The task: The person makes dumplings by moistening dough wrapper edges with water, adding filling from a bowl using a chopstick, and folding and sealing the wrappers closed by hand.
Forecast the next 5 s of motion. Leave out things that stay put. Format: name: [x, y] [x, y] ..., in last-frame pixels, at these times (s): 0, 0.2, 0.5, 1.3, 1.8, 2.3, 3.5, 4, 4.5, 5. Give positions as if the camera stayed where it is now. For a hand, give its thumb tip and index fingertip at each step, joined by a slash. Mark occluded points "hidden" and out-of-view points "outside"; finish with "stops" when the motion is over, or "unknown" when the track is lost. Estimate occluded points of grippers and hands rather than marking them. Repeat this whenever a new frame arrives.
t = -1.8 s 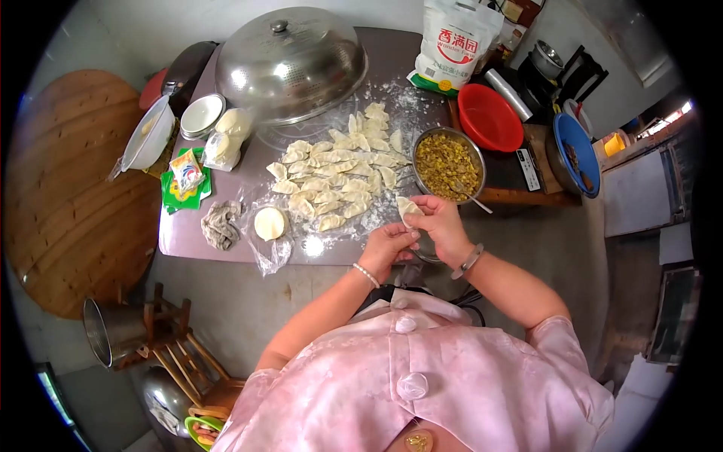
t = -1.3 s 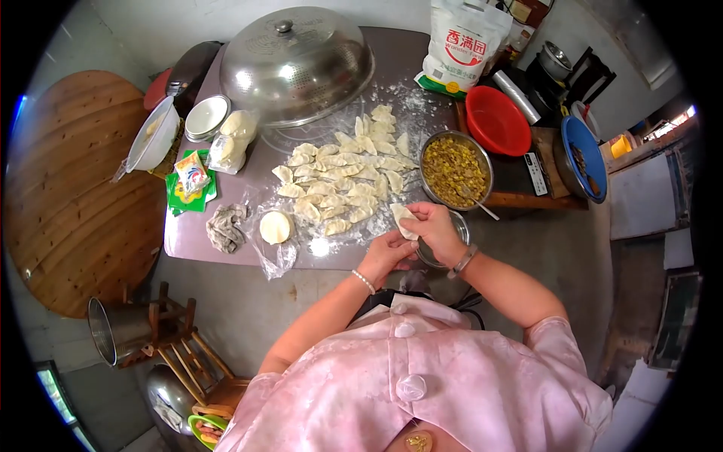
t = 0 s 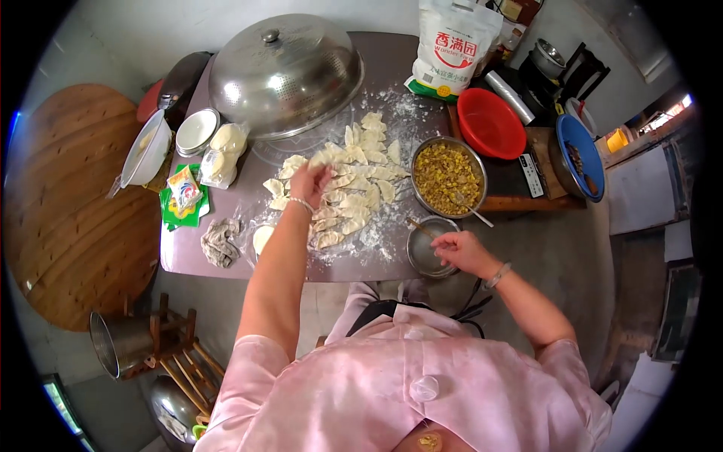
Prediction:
round dough wrapper: [262, 238] [262, 238] [262, 238] [262, 238] [262, 238] [267, 242] [271, 237] [385, 265] [381, 261] [367, 267]
left hand: [320, 168]/[315, 163] [311, 171]/[309, 167] [313, 230]/[317, 230] [265, 251]/[267, 256] [268, 252]/[267, 257] [264, 247]/[264, 249] [254, 237]/[261, 233] [366, 241]/[369, 245] [345, 231]/[365, 231] [330, 243]/[380, 229]
right hand: [438, 252]/[434, 248] [442, 253]/[437, 250] [437, 253]/[434, 250] [448, 250]/[443, 251] [449, 253]/[445, 253] [443, 249]/[439, 250] [423, 253]/[420, 252] [392, 249]/[392, 244] [387, 250]/[382, 243] [382, 256]/[379, 249]

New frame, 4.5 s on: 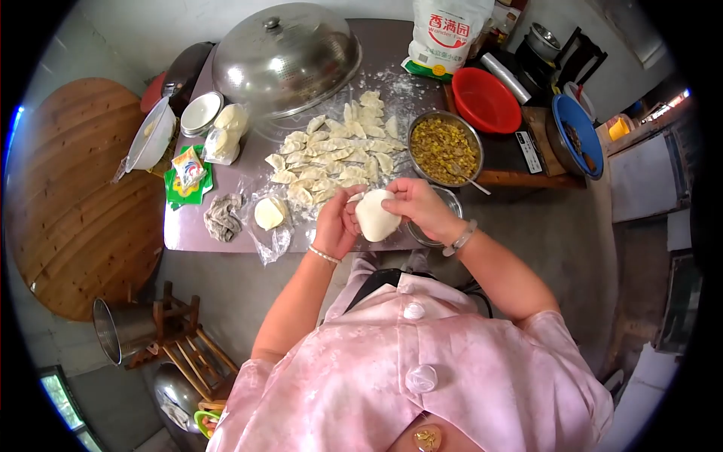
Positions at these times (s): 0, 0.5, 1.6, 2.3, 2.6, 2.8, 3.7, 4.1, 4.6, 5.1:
round dough wrapper: [376, 215] [364, 220] [374, 214] [382, 206] [380, 213] [387, 218] [394, 245] [380, 245] [397, 247] [436, 230]
wooden chopstick: [437, 210] [437, 210] [437, 210] [437, 210] [437, 210] [437, 210] [438, 211] [453, 225] [456, 217] [460, 229]
left hand: [342, 191]/[361, 191] [327, 201]/[376, 187] [338, 187]/[383, 178] [352, 175]/[396, 173] [351, 182]/[394, 179] [355, 189]/[398, 185] [376, 228]/[397, 217] [364, 230]/[379, 218] [360, 229]/[400, 219] [403, 208]/[442, 203]
right hand: [382, 204]/[378, 199] [377, 212]/[375, 207] [477, 321]/[476, 322] [474, 329]/[472, 331] [476, 337]/[474, 339] [482, 338]/[480, 341] [460, 231]/[455, 211] [483, 241]/[470, 232] [482, 232]/[469, 223] [496, 251]/[489, 239]

